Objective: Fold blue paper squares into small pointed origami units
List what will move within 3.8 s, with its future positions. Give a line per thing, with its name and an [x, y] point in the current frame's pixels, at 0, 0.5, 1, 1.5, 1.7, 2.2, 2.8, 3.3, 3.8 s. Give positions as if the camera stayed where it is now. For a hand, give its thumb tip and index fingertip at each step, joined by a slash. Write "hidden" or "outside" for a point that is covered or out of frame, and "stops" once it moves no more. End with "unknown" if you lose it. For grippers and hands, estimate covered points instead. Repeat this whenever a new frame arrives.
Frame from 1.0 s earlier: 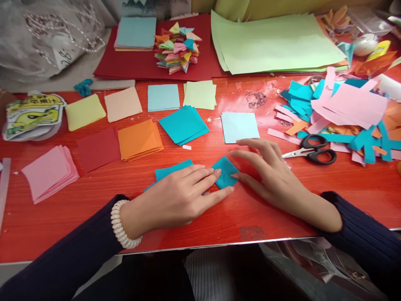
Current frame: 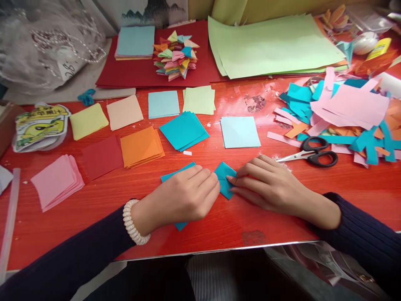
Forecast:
blue paper square (origami unit): [225, 179] [227, 176] [223, 170] [224, 170] [223, 171] [224, 170] [223, 170] [224, 170] [228, 171]
left hand: [215, 193]/[211, 187] [219, 186]/[220, 184] [221, 177]/[217, 178] [221, 171]/[213, 179] [220, 168]/[214, 178] [219, 167]/[216, 178] [216, 166]/[214, 179] [218, 169]/[211, 170] [216, 183]/[225, 174]
right hand: [235, 191]/[236, 186] [235, 198]/[229, 184] [233, 172]/[231, 175] [228, 168]/[231, 168] [228, 167]/[231, 166] [230, 169]/[233, 163] [246, 191]/[232, 179] [248, 181]/[237, 163] [253, 175]/[237, 159]

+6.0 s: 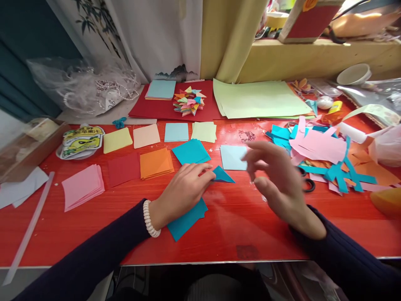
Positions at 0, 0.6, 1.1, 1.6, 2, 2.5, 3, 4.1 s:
blue paper square (origami unit): [221, 176] [218, 179] [216, 184] stops
left hand: [210, 182]/[213, 182] [216, 181]/[218, 176] [215, 188]/[212, 182] [215, 188]/[216, 182] [214, 189]/[217, 183] [213, 187]/[214, 191] [212, 187]/[217, 188] [209, 193]/[212, 190]

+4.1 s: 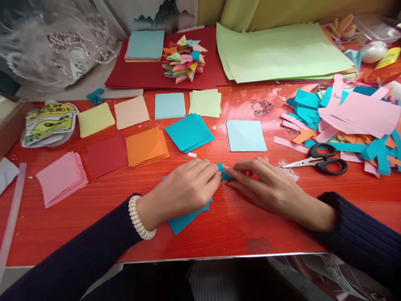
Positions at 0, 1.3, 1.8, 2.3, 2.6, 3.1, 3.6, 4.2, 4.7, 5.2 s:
blue paper square (origami unit): [224, 172] [223, 172] [226, 173] [228, 175] [225, 175] [219, 171] [225, 169] [223, 183] [220, 193] [227, 191]
left hand: [213, 182]/[216, 177] [211, 183]/[225, 182] [210, 187]/[225, 184] [203, 181]/[223, 183] [200, 177]/[225, 183] [223, 177]/[228, 160] [224, 167]/[225, 155] [229, 174]/[226, 177] [231, 176]/[219, 189] [230, 184]/[224, 186]
right hand: [234, 186]/[227, 173] [236, 179]/[232, 180] [257, 209]/[234, 200] [276, 291]/[264, 290] [254, 196]/[249, 188] [227, 177]/[230, 175] [234, 172]/[234, 160] [224, 181]/[222, 191] [220, 202]/[219, 207] [225, 203]/[225, 206]

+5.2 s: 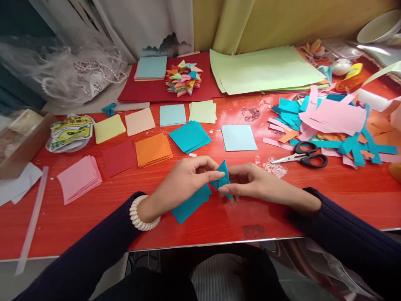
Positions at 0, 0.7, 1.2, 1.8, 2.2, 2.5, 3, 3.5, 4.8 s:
blue paper square (origami unit): [222, 179] [217, 175] [224, 168] [219, 162] [219, 163] [220, 163] [218, 164] [217, 165] [218, 170]
left hand: [224, 172]/[220, 175] [217, 165]/[225, 166] [216, 173]/[224, 172] [214, 166]/[218, 170] [219, 162]/[217, 163] [219, 162]/[215, 165] [219, 163]/[214, 163] [202, 171]/[210, 166] [225, 160]/[220, 171]
right hand: [221, 188]/[222, 193] [219, 185]/[215, 193] [230, 166]/[220, 155] [236, 167]/[219, 164] [238, 162]/[222, 163] [240, 155]/[225, 149] [230, 165]/[220, 156] [222, 170]/[222, 155] [219, 178]/[227, 191]

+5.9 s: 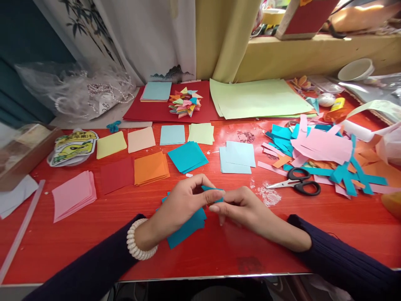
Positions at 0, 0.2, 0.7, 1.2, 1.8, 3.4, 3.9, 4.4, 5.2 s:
blue paper square (origami unit): [212, 194] [212, 201] [202, 189] [205, 170] [215, 178] [206, 202] [206, 194] [160, 203] [156, 203]
blue paper square: hidden hidden hidden hidden hidden hidden hidden [189, 217] [244, 223]
stack of blue paper squares: [184, 222] [184, 222] [184, 222] [184, 222] [184, 222] [184, 222] [184, 222] [184, 229] [208, 228]
left hand: [223, 194]/[214, 200] [223, 193]/[211, 200] [210, 180]/[203, 192] [203, 175]/[203, 182] [206, 178]/[204, 185] [215, 188]/[210, 200] [217, 190]/[214, 195] [158, 202]/[158, 202] [214, 255]/[209, 214]
right hand: [209, 212]/[220, 229] [201, 209]/[221, 234] [208, 190]/[215, 204] [209, 191]/[212, 197] [216, 182]/[218, 193] [205, 208]/[213, 220] [207, 199]/[216, 214] [208, 242]/[191, 224] [267, 249]/[248, 230]

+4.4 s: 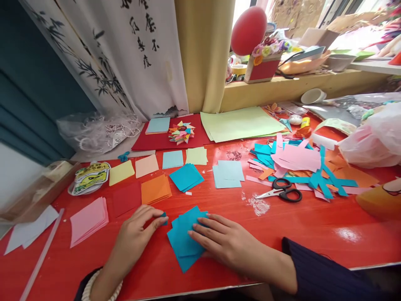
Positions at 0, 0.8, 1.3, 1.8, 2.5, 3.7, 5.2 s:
blue paper square: [190, 230] [238, 230] [256, 224] [236, 227] [239, 213] [236, 205] [240, 206]
stack of blue paper squares: [187, 242] [208, 240] [203, 221] [201, 221] [193, 215] stops
left hand: [163, 218]/[163, 219] [215, 266]/[207, 225] [209, 242]/[202, 209] [213, 245]/[210, 221] [232, 226]/[227, 224] [227, 215]/[232, 208] [241, 230]/[236, 217]
right hand: [209, 253]/[192, 236] [259, 252]/[242, 237] [275, 250]/[265, 232] [257, 237]/[243, 233] [252, 225]/[252, 229] [254, 235]/[240, 215] [261, 239]/[249, 217]

